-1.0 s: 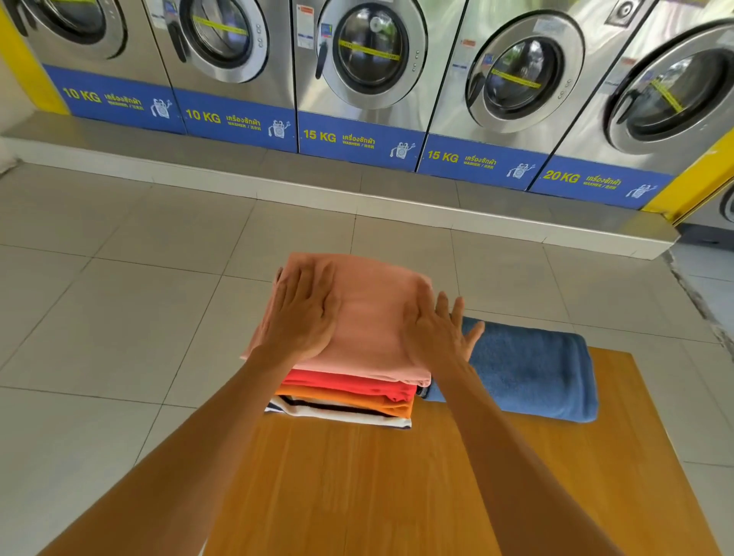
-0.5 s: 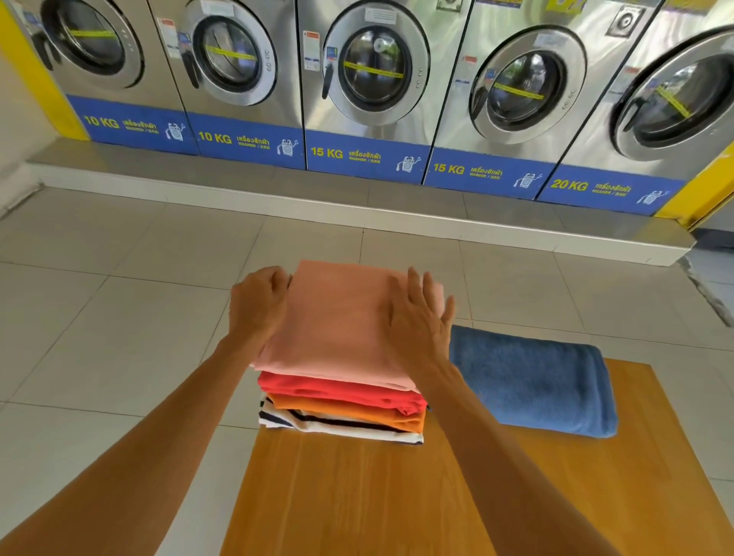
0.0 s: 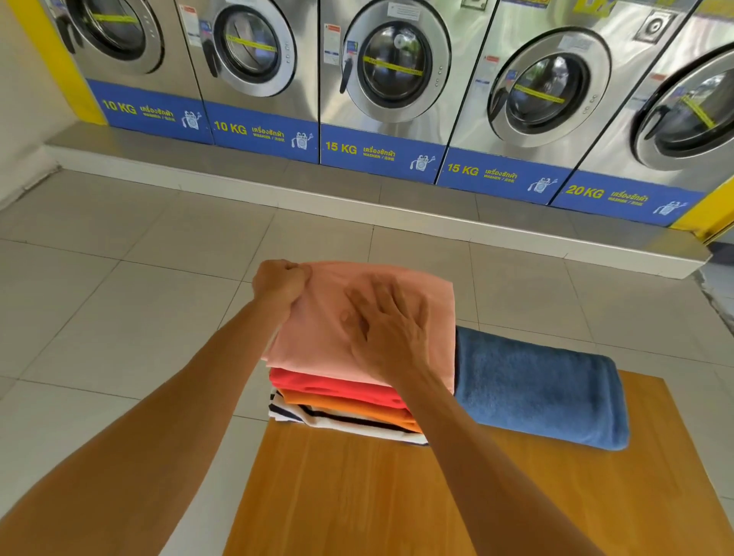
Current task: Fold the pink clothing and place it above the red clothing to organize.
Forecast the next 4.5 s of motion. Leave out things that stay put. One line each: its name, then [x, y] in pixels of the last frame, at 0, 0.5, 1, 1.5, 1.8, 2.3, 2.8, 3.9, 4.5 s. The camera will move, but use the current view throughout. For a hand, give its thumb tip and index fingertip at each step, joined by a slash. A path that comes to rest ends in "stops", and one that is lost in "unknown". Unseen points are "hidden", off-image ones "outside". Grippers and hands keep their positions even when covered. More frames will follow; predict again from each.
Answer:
left hand: [308, 267]/[306, 276] [295, 274]/[291, 282] [397, 308]/[389, 278] [392, 325]/[371, 274] [409, 341]/[373, 275] [404, 353]/[366, 278] [303, 287]/[285, 284] [310, 276]/[299, 289] [302, 270]/[308, 252]
right hand: [348, 311]/[352, 285] [358, 329]/[390, 292] [435, 304]/[434, 340] [430, 336]/[428, 365] [431, 266]/[438, 299] [412, 274]/[433, 299] [368, 313]/[383, 282] [374, 313]/[385, 284] [372, 296]/[378, 275]

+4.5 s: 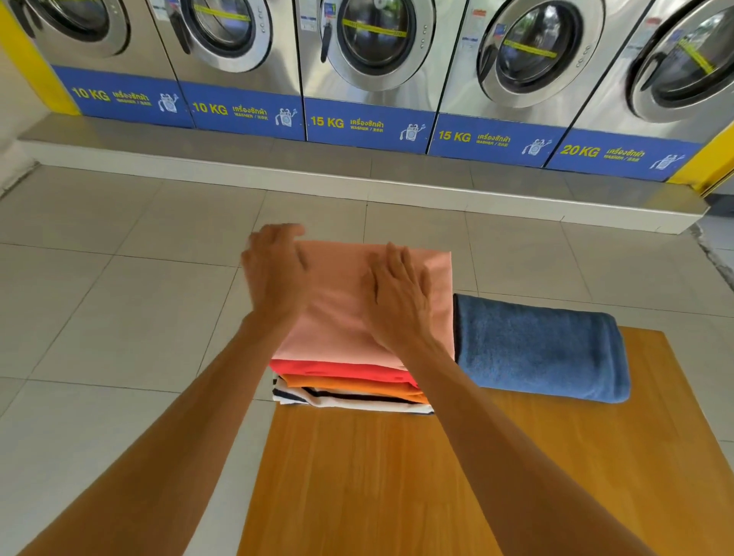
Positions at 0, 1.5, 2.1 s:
left hand: [296, 248]/[300, 229] [372, 299]/[353, 259] [271, 266]/[269, 291]
right hand: [368, 270]/[373, 248] [381, 295]/[400, 264] [449, 279]/[466, 285]

